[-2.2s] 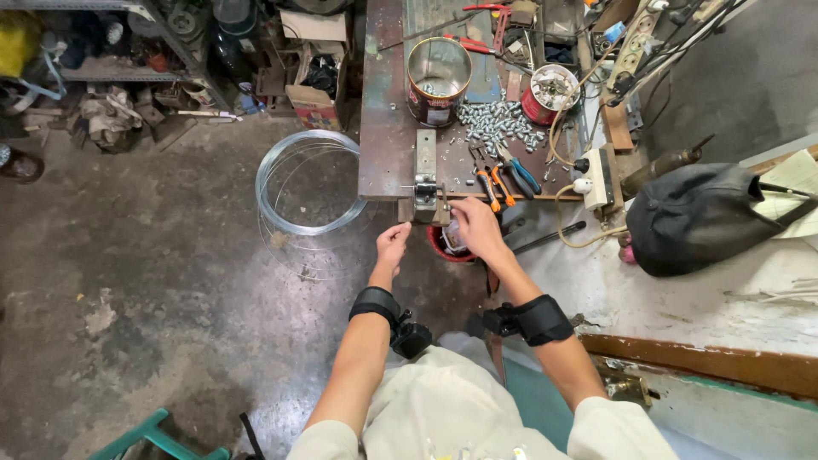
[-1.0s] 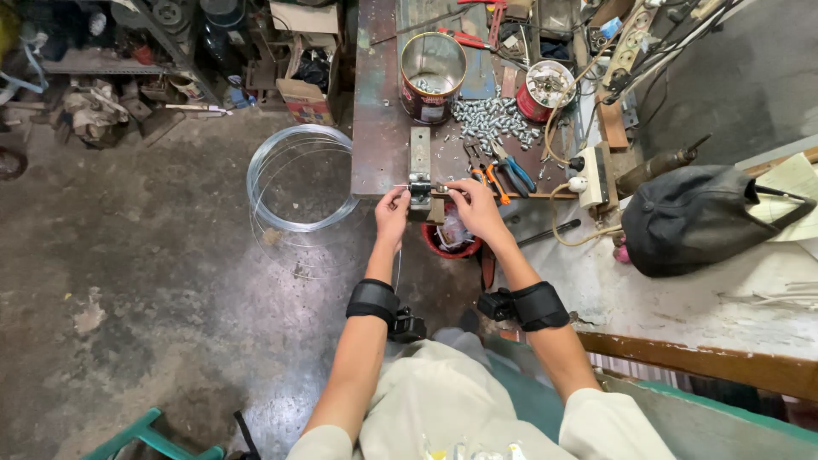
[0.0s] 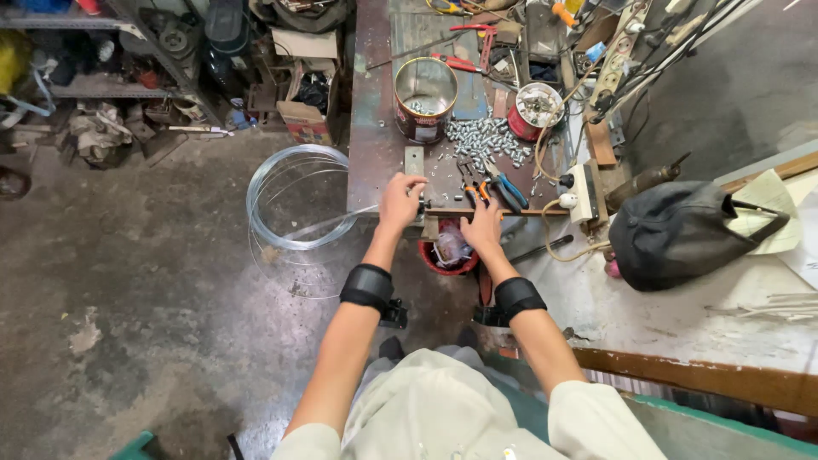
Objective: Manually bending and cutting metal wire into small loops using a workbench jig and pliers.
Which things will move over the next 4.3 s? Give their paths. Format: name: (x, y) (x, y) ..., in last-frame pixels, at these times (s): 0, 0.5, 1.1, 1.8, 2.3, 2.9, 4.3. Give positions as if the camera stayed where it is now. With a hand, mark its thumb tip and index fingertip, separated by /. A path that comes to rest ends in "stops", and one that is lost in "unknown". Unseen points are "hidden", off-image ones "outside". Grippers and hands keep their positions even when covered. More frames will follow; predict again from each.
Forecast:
orange-handled cutting pliers: (474, 190) (471, 180) (463, 195) (457, 208) (455, 209) (448, 215) (444, 216)
thin silver wire strand: (374, 207) (378, 188) stops
right hand: (462, 218)/(479, 198) (471, 209)/(484, 196) (482, 217)/(476, 214) (475, 223)/(473, 225) (472, 221)/(468, 224) (447, 248)/(448, 240) (453, 248)/(455, 233)

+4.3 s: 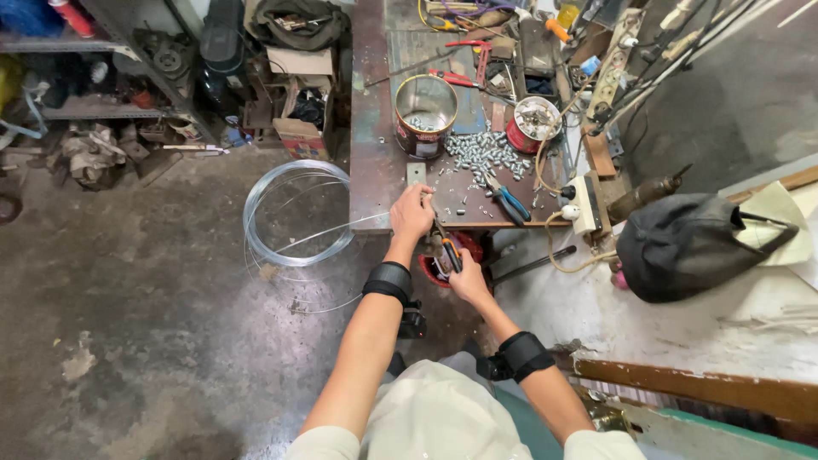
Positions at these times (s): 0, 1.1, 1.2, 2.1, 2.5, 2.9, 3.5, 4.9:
orange-handled cutting pliers: (445, 238) (477, 213) (475, 214) (471, 220) (465, 214) (455, 204) (470, 211) (470, 211)
left hand: (428, 196)/(429, 191) (428, 198)/(431, 191) (429, 197)/(430, 191) (427, 197)/(429, 191) (424, 198)/(427, 190) (426, 195)/(427, 188) (429, 194)/(430, 188) (379, 220)/(383, 223)
right hand: (454, 268)/(455, 252) (469, 233)/(473, 229) (470, 233)/(474, 227) (478, 256)/(483, 229) (471, 246)/(476, 223) (460, 232)/(472, 215) (450, 219)/(452, 200) (431, 237)/(438, 210)

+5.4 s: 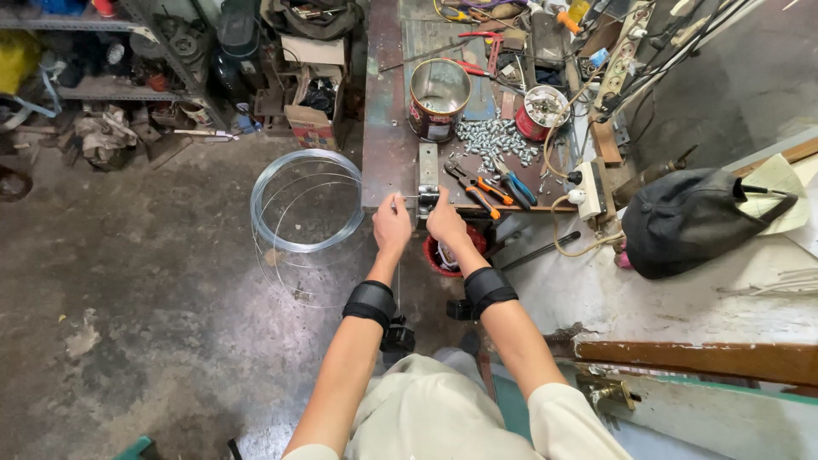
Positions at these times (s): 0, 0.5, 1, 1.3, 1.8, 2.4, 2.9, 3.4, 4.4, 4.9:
metal jig crank handle: (442, 197) (442, 198) (442, 196) (442, 193) (441, 194) (442, 185) (437, 188) (435, 198) (440, 217) (443, 201)
left hand: (399, 194)/(402, 198) (410, 203)/(418, 205) stops
right hand: (434, 212)/(443, 186) (433, 212)/(442, 186) (433, 211)/(441, 186) (431, 214)/(447, 180) (420, 212)/(443, 184) (428, 214)/(448, 182) (443, 210)/(439, 177) (436, 227)/(437, 189) (449, 229)/(445, 222) (453, 203)/(449, 197)

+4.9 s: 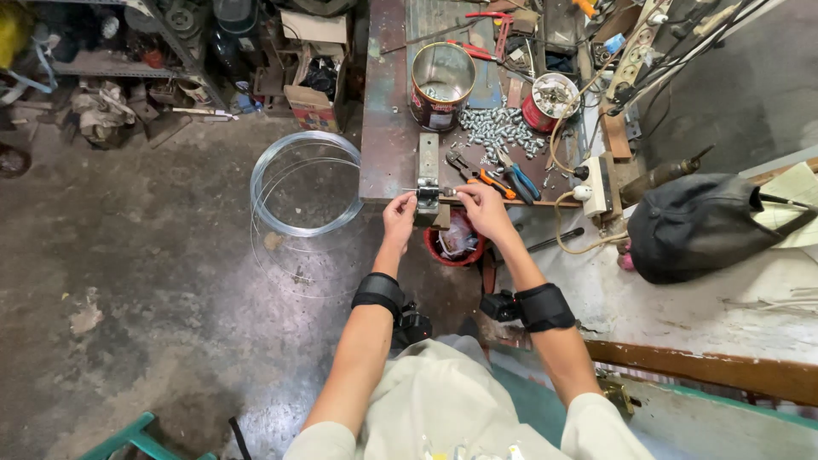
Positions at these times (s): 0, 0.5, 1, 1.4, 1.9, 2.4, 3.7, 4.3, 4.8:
orange-handled cutting pliers: (479, 180) (479, 180) (479, 180) (467, 168) (466, 168) (474, 185) (467, 189) (460, 191) (462, 197)
thin silver wire strand: (412, 190) (409, 191) (373, 202) (385, 184) (379, 189) stops
left hand: (415, 198)/(417, 193) (412, 198)/(413, 193) (420, 175)/(424, 168) (433, 160)/(437, 154) stops
right hand: (459, 194)/(455, 187) (462, 219)/(457, 214) (472, 208)/(485, 186) (469, 209)/(482, 187) (473, 189)/(477, 187) (489, 209)/(478, 202) (481, 205)/(471, 203) (453, 216)/(453, 217) (452, 223)/(455, 226)

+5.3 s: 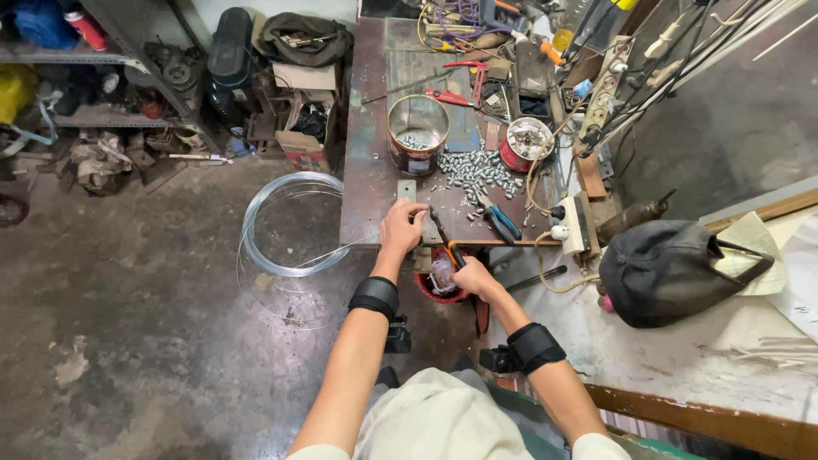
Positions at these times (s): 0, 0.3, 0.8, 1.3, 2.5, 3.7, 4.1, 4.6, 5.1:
orange-handled cutting pliers: (449, 245) (449, 246) (457, 231) (452, 226) (458, 242) stops
thin silver wire strand: (372, 238) (371, 238) (371, 240) (372, 239) (402, 239) stops
left hand: (423, 211)/(426, 207) (422, 211)/(424, 207) (420, 209)/(426, 202) (421, 209)/(425, 197) (403, 243)/(403, 240) stops
right hand: (449, 277)/(452, 276) (458, 270)/(460, 261) (453, 253)/(469, 246) (446, 252)/(469, 233) (426, 239)/(438, 227) (431, 235)/(433, 230) (432, 235)/(432, 230) (437, 244)/(434, 204) (433, 262)/(434, 220)

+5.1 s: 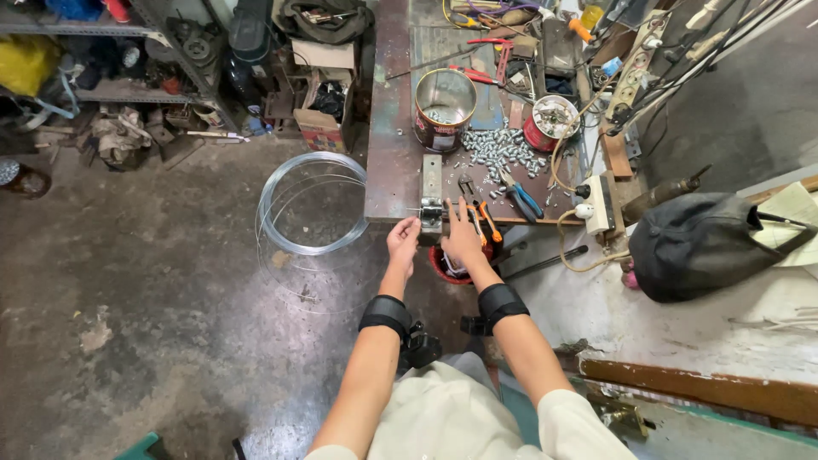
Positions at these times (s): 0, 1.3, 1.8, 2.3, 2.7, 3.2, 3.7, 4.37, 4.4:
metal jig crank handle: (447, 215) (447, 224) (450, 211) (447, 199) (444, 201) (444, 216) (445, 234) stops
right hand: (446, 240)/(448, 198) (458, 228)/(453, 224) (461, 205)/(457, 202) (454, 181)/(455, 183) (447, 182)/(450, 186) (444, 207)/(447, 213) (447, 236)/(448, 243) (457, 243)/(458, 249) (458, 241)/(458, 247)

